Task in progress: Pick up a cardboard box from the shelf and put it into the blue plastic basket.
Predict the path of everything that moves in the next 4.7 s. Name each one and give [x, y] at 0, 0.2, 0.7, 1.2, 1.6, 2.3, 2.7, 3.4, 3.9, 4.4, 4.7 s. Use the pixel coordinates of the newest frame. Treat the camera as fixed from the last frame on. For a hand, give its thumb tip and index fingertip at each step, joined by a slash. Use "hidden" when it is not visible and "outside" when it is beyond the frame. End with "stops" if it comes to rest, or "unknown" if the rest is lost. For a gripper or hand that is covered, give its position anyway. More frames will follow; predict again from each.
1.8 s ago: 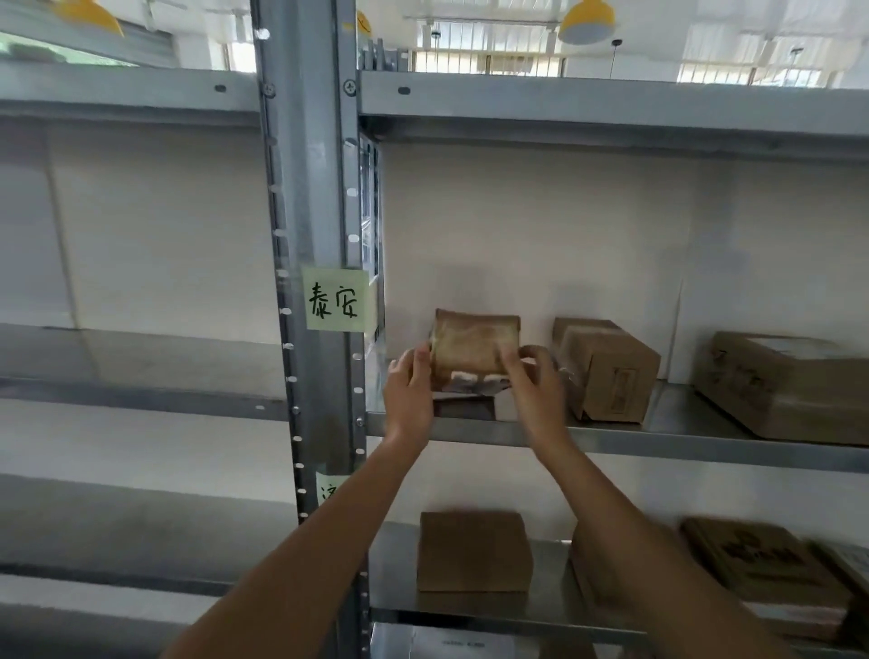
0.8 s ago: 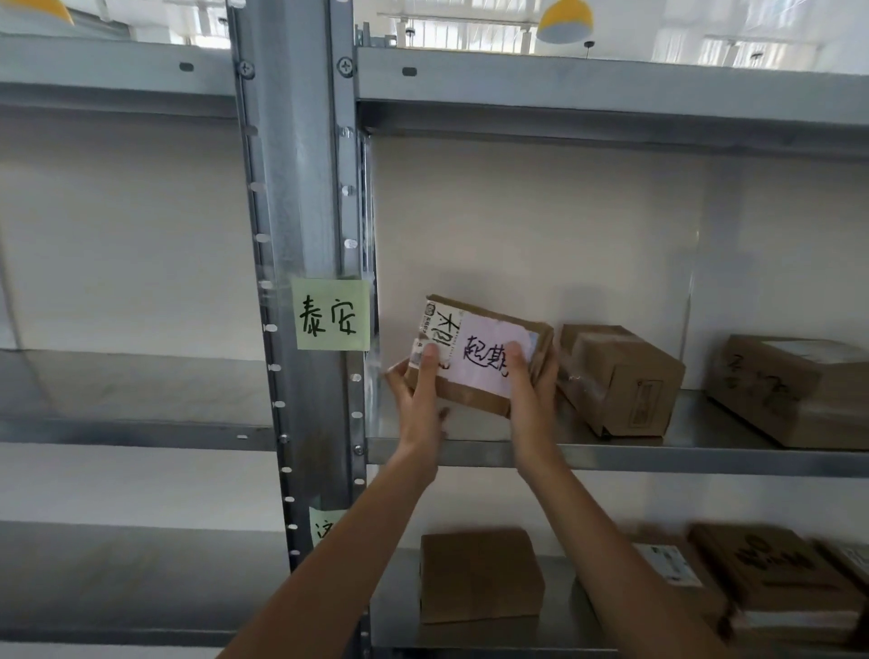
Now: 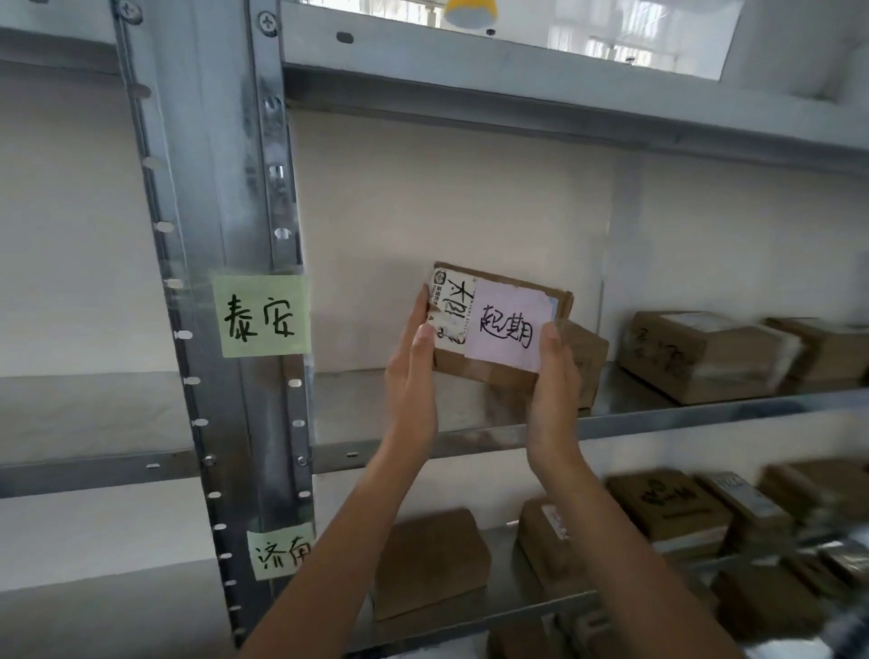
small cardboard box with pink note: [496, 327] [544, 344] [711, 372] outside outside outside outside outside outside outside outside
left hand: [427, 324]/[423, 290] [470, 336]/[472, 304] [640, 353]/[640, 323] outside/[851, 345] outside outside outside outside outside outside outside
right hand: [542, 328]/[529, 314] [600, 342]/[590, 324] [799, 381]/[757, 368] outside outside outside outside outside outside outside outside

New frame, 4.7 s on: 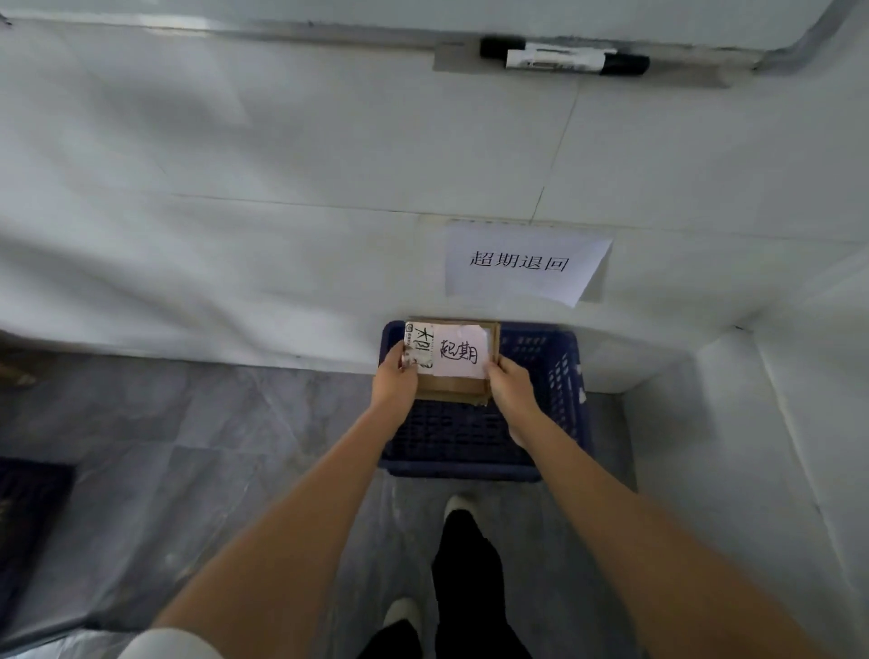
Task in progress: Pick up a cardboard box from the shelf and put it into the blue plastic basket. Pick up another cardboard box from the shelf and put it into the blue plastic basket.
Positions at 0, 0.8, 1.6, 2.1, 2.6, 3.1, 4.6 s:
small cardboard box with pink note: [451, 360] [436, 365] [426, 374] [424, 369] [424, 369] hidden hidden
left hand: [410, 363]/[409, 340] [407, 373]/[408, 364] [417, 401]/[400, 370] [391, 318]/[376, 292] outside unknown
right hand: [490, 364]/[479, 357] [458, 371]/[453, 368] [443, 379]/[444, 378] [403, 313]/[402, 293] [68, 147]/[22, 91] unknown

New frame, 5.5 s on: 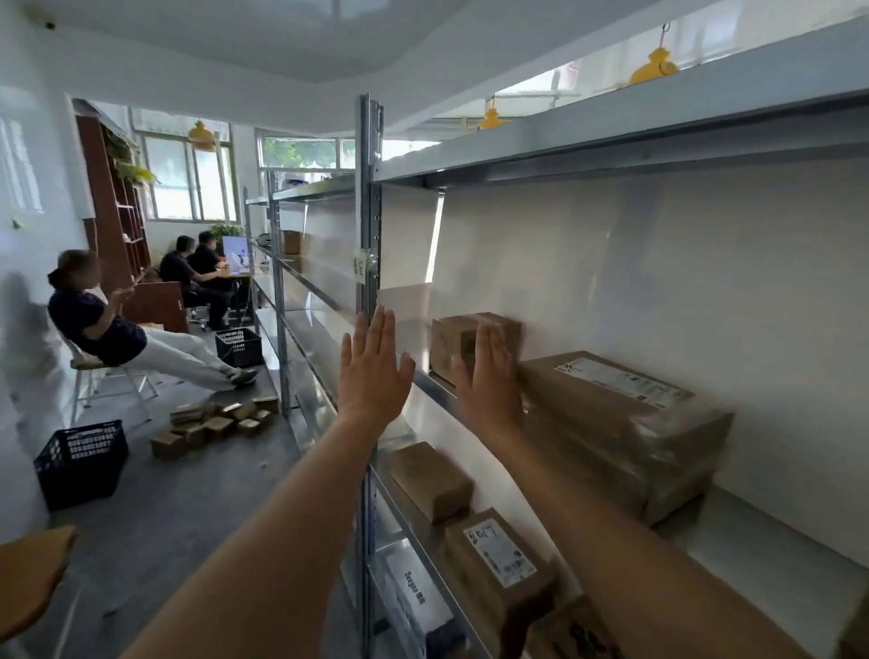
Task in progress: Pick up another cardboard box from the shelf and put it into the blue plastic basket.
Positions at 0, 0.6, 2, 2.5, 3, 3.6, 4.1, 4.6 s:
small cardboard box with pale blue note and barcode: [466, 347] [471, 354] [448, 331] [446, 309] [460, 305] [488, 300] [580, 345] outside
left hand: [406, 350]/[386, 308] [437, 301]/[449, 308] [391, 287]/[425, 309] [389, 270]/[419, 291] [393, 283]/[413, 276] [423, 281]/[449, 274] [491, 304]/[536, 294] [753, 550]/outside
right hand: [456, 352]/[482, 322] [470, 311]/[506, 306] [427, 294]/[440, 311] [407, 285]/[455, 285] [437, 306]/[462, 308] [455, 295]/[486, 290] [533, 349]/[577, 346] unknown

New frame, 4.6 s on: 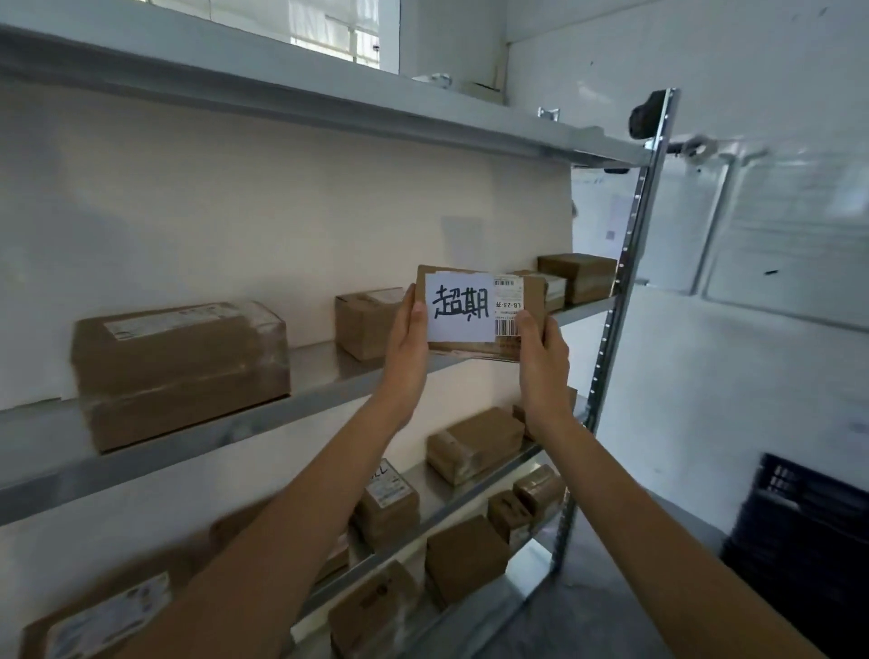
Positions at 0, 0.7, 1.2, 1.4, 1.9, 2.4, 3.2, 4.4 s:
small cardboard box with pale blue note and barcode: [479, 311] [676, 320] [806, 336] [837, 338] [856, 364] [856, 409] [796, 506] [797, 477]
left hand: [421, 301]/[419, 284] [634, 312]/[640, 306] [765, 327]/[772, 324] [796, 331]/[800, 329] [822, 359]/[822, 360] [828, 401]/[822, 407] [773, 496]/[769, 498] [786, 473]/[784, 464]
right hand: [523, 315]/[519, 307] [713, 328]/[715, 325] [842, 350]/[843, 350] outside outside outside [810, 517]/[807, 523] [810, 484]/[822, 492]

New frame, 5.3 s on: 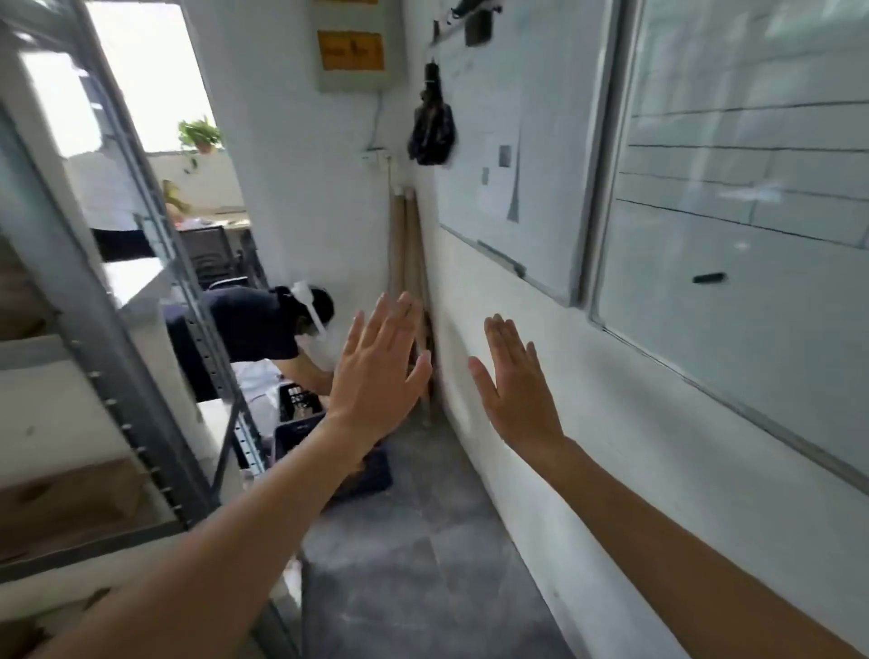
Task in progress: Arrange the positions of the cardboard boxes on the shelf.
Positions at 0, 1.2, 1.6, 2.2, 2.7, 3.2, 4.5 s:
right hand: [474, 356]/[489, 316] outside outside outside outside outside outside

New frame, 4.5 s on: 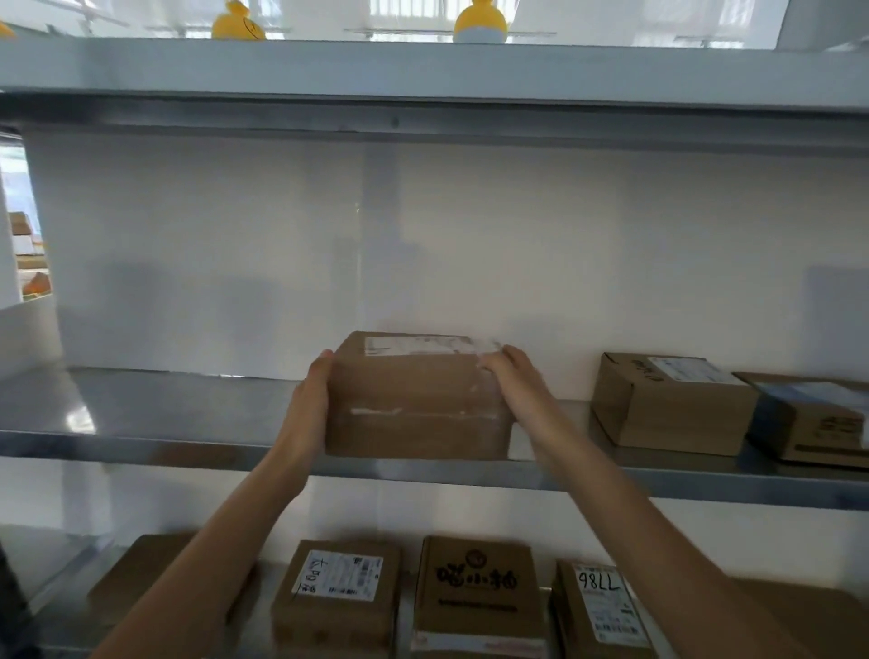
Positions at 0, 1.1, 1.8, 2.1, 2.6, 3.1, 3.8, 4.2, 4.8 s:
cardboard box with white label and handwritten number: [672, 404] [668, 403] [674, 382] [665, 374] [612, 401] [582, 398] stops
flat cardboard box with blue tape: [812, 419] [812, 419] [812, 419] [812, 419] [812, 419] [812, 419] [769, 406] [770, 407] [723, 421]
left hand: [327, 348]/[348, 357] [625, 366]/[593, 372] [624, 391]/[620, 364] [594, 384]/[612, 385] [579, 368]/[576, 368] [807, 365]/[773, 321] [740, 379]/[757, 373] [734, 379]/[742, 387] [750, 393]/[727, 385]
right hand: [480, 355]/[481, 358] [715, 391]/[745, 373] [741, 409]/[755, 374] [726, 400]/[745, 351] [673, 420]/[667, 397] [868, 408]/outside outside outside outside

